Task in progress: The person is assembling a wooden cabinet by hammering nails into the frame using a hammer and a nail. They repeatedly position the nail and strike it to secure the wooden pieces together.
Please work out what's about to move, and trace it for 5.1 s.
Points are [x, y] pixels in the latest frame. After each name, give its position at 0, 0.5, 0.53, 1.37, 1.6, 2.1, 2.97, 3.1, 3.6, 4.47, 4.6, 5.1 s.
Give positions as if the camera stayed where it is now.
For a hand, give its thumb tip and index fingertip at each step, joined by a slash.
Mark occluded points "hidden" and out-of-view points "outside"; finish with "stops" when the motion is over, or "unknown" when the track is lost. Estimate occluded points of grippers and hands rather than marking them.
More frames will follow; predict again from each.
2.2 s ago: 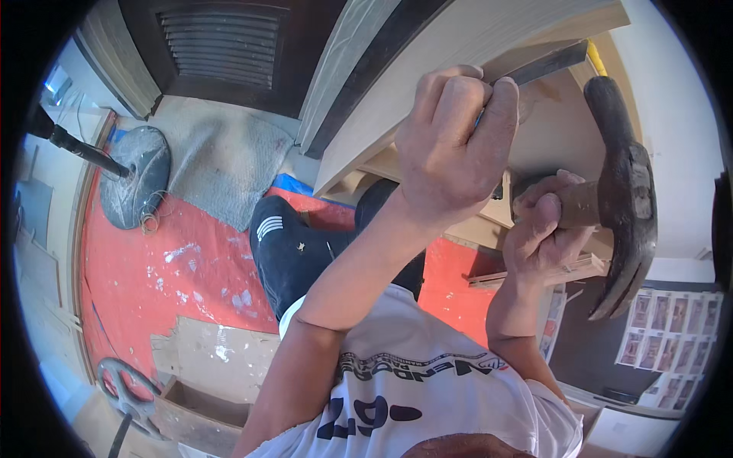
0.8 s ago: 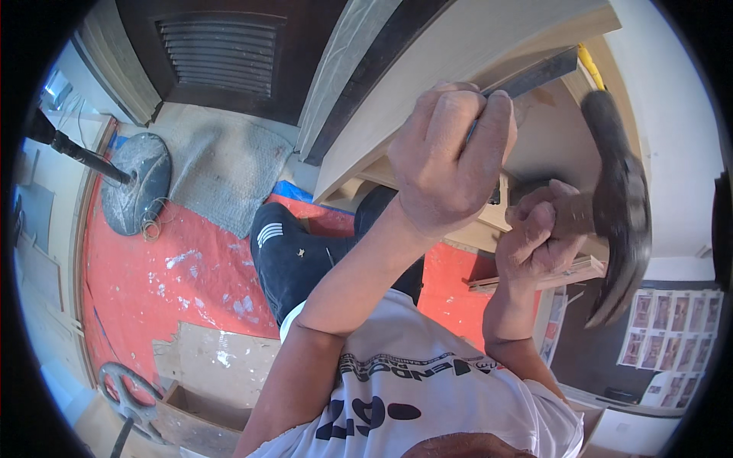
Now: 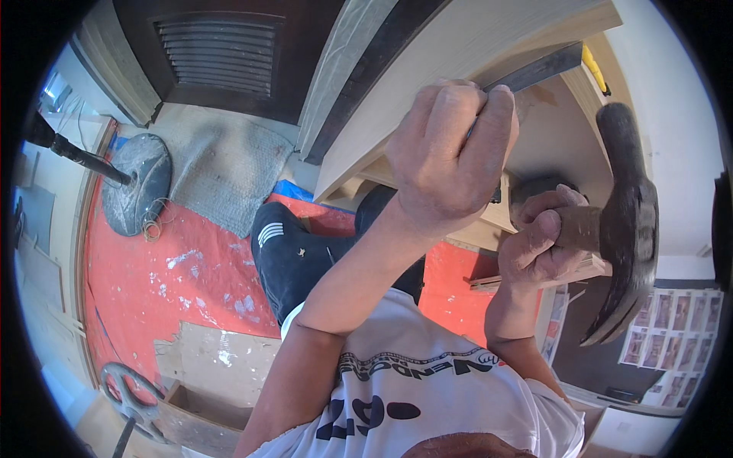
claw hammer with wooden handle: [601, 229] [587, 209] [588, 210] [580, 183] [610, 256] [599, 250] [580, 249] [581, 255] [536, 227] [531, 203] [528, 200] [521, 194]
flat metal chisel blade: [535, 71] [532, 71] [533, 71] [533, 71] [532, 70] [531, 71] [511, 61] [538, 61] [377, 195] [484, 70] [483, 70] [478, 71]
left hand: [499, 105]/[503, 93] [496, 106]/[501, 93] [496, 106]/[501, 93] [497, 104]/[503, 96] [494, 102]/[502, 94] [493, 103]/[503, 94] [486, 84]/[495, 82] [494, 85]/[516, 88] [377, 216]/[374, 214] [461, 94]/[476, 92] [460, 95]/[475, 91] [460, 102]/[474, 92]
right hand: [548, 216]/[564, 185] [536, 194]/[552, 171] [537, 195]/[553, 171] [533, 191]/[545, 175] [552, 214]/[546, 199] [541, 207]/[543, 183] [526, 234]/[530, 218] [531, 241]/[533, 225] [499, 223]/[504, 210] [488, 211]/[492, 194] [486, 209]/[491, 192] [479, 205]/[480, 191]

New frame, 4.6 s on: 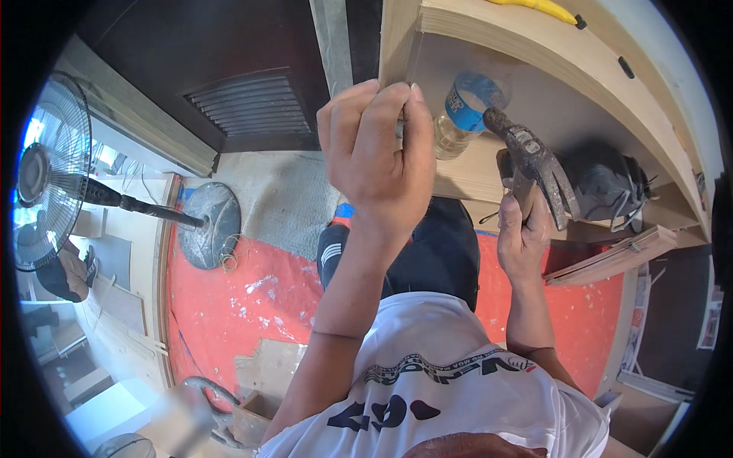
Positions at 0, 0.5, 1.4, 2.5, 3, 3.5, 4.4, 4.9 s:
claw hammer with wooden handle: [528, 177] [518, 174] [482, 202] [452, 181] stops
flat metal chisel blade: [410, 66] [407, 70] [370, 105] [412, 165] [390, 111] [407, 76] [410, 66] [418, 69]
left hand: [404, 97]/[406, 91] [408, 104]/[403, 93] [387, 138]/[377, 133] [422, 197]/[419, 192] [386, 154]/[386, 145] [402, 122]/[396, 110] [405, 112]/[401, 106] [409, 125]/[407, 116]
right hand: [502, 198]/[507, 178] [494, 195]/[496, 180] [492, 221]/[499, 195] [441, 198]/[437, 181] [404, 129]/[400, 114] [412, 76]/[417, 73] [412, 66]/[419, 70] [413, 82]/[424, 78]

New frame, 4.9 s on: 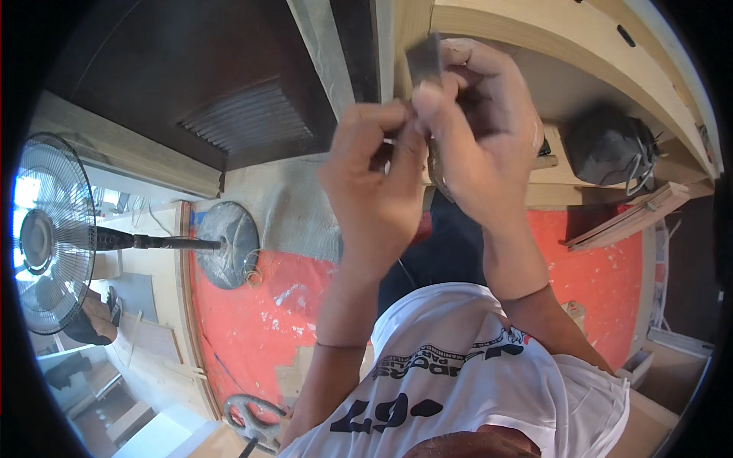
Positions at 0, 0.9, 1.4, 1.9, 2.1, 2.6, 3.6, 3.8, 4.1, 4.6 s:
flat metal chisel blade: [425, 69] hidden hidden hidden hidden hidden [497, 161] [419, 120] [466, 147] [465, 192]
left hand: [424, 128]/[420, 119] [417, 121]/[383, 82] [412, 126]/[385, 87] [410, 129]/[384, 87] [410, 128]/[386, 87] [410, 127]/[386, 86] [432, 210]/[423, 200] [436, 209]/[430, 200] [439, 216]/[428, 204] [455, 223]/[454, 212]
right hand: [425, 85]/[433, 77] outside outside outside outside outside [474, 169]/[484, 158] [437, 128]/[447, 116] [465, 148]/[476, 141] [471, 205]/[470, 202]

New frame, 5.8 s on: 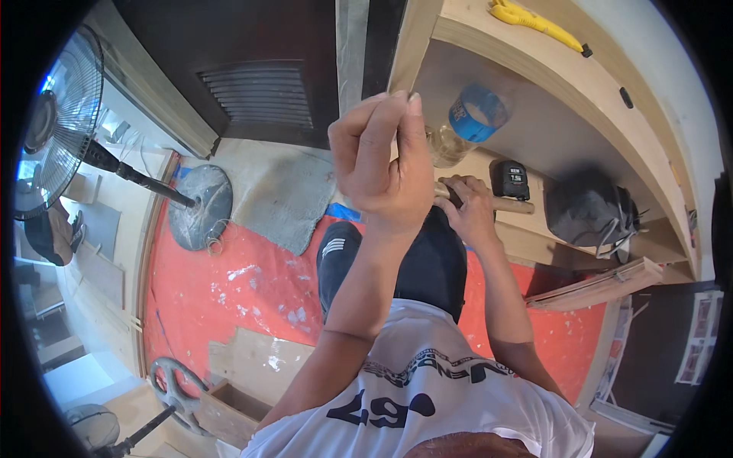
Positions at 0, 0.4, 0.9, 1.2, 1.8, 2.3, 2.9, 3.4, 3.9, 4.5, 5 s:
claw hammer with wooden handle: [456, 196] [456, 196] [456, 196] [456, 196] [456, 196] [456, 196] [456, 196] [456, 196] [460, 197] [547, 190] [553, 187]
flat metal chisel blade: [415, 78] [416, 70] [417, 67] [411, 61] [434, 62] [404, 63] [400, 60] [406, 61] [425, 60] [448, 55] [450, 52]
left hand: [408, 101]/[401, 93] [407, 103]/[402, 95] [412, 101]/[400, 94] [403, 98]/[393, 87] [422, 106]/[411, 94] [398, 109]/[392, 92] [388, 108]/[380, 90] [395, 107]/[390, 90] [410, 107]/[409, 89] [429, 101]/[420, 87] [428, 99]/[421, 85]
right hand: [440, 200]/[447, 182] [440, 201]/[448, 183] [439, 202]/[447, 183] [439, 201]/[446, 183] [442, 202]/[449, 184] [438, 202]/[446, 183] [437, 201]/[446, 183] [437, 201]/[445, 182] [462, 209]/[467, 197] [530, 205]/[528, 187] [536, 194]/[547, 160]

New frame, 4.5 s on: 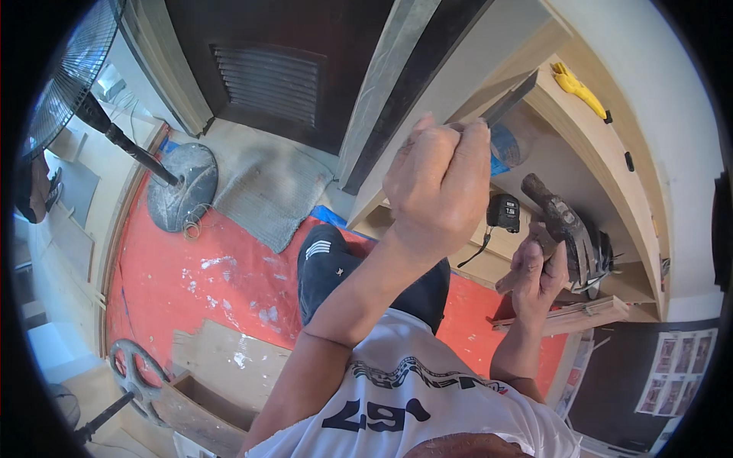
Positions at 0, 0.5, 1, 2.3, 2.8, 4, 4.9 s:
claw hammer with wooden handle: [552, 232] [563, 233] [581, 222] [569, 197] [574, 206] [555, 227] [548, 220]
right hand: [533, 242]/[531, 225] [547, 236]/[558, 208] [564, 213]/[574, 189] [543, 200]/[560, 181] [552, 213]/[567, 190] [520, 230]/[534, 205] [516, 231]/[529, 204]

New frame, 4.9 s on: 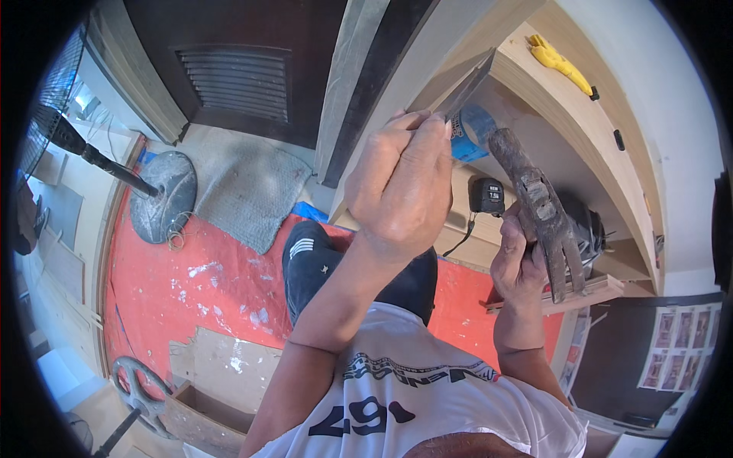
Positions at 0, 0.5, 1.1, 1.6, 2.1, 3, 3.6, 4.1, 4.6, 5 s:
claw hammer with wooden handle: [533, 212] [527, 209] [535, 213] [516, 221] [508, 222] [489, 224] [602, 136] [587, 140] [511, 251] [440, 214]
flat metal chisel blade: [468, 88] [469, 89] [489, 98] [466, 91] [466, 87] [372, 112] [356, 178] [341, 177] [365, 181] [385, 79]
left hand: [444, 129]/[441, 117] [440, 127]/[440, 114] [449, 133]/[446, 124] [436, 129]/[435, 117] [439, 126]/[435, 115] [384, 157]/[374, 151] [353, 208]/[348, 204] [346, 209]/[340, 205] [361, 206]/[350, 201] [390, 130]/[379, 122]
right hand: [499, 221]/[512, 191] [496, 223]/[509, 193] [502, 220]/[507, 204] [490, 231]/[489, 222] [483, 235]/[483, 228] [473, 230]/[482, 220] [508, 58]/[558, 88] [518, 69]/[540, 67] [480, 204]/[477, 203] [437, 216]/[443, 202]

